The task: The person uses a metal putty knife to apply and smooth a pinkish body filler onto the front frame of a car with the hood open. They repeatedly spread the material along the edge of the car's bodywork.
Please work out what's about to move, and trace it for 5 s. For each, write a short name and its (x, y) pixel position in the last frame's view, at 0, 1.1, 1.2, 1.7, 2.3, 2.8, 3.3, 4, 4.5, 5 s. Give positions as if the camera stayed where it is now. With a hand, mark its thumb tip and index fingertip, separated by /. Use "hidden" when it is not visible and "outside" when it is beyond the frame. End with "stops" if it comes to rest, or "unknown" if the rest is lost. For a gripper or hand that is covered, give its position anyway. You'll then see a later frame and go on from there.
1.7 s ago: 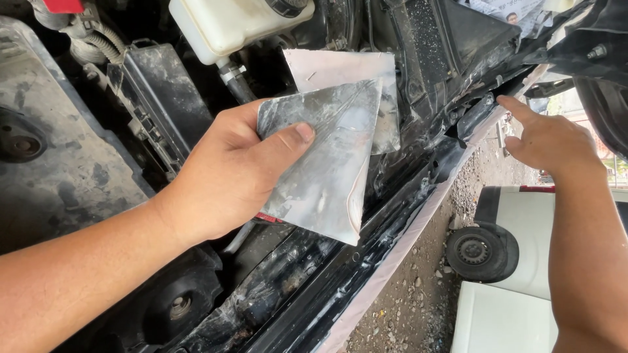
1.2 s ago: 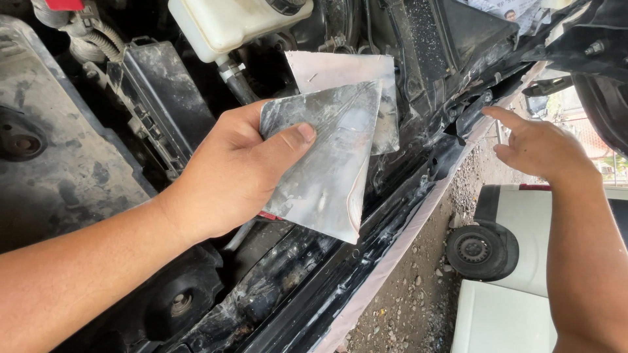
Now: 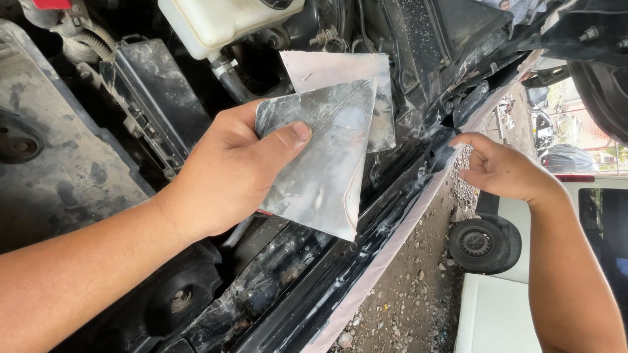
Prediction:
left hand: (304, 127)/(321, 133) (308, 130)/(321, 141) (306, 130)/(320, 139) (300, 129)/(313, 144) (306, 135)/(322, 144) (304, 135)/(318, 147) stops
right hand: (459, 175)/(451, 146) (464, 195)/(455, 146) (467, 190)/(456, 148) (454, 183)/(442, 149) (463, 185)/(448, 139) (461, 172)/(466, 125) (468, 168)/(464, 130) (445, 189)/(433, 159) (448, 195)/(443, 147) (450, 183)/(436, 152)

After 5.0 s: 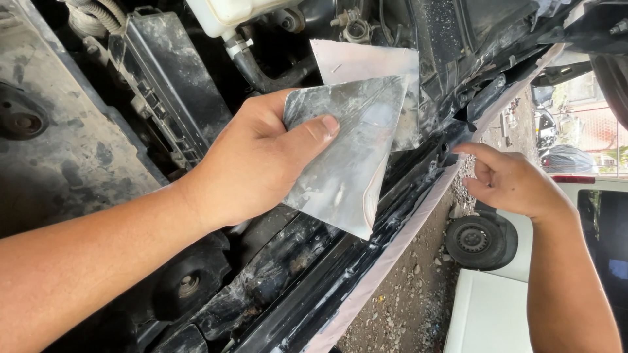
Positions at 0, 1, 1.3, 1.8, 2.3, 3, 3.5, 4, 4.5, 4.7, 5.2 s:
right hand: (467, 184)/(457, 151) (456, 191)/(470, 145) (469, 189)/(471, 153) (474, 173)/(468, 142) (495, 158)/(497, 115) (502, 137)/(549, 79) (511, 129)/(559, 74) (518, 123)/(558, 70) (513, 126)/(530, 85) (500, 134)/(515, 93) (475, 152)/(485, 118)

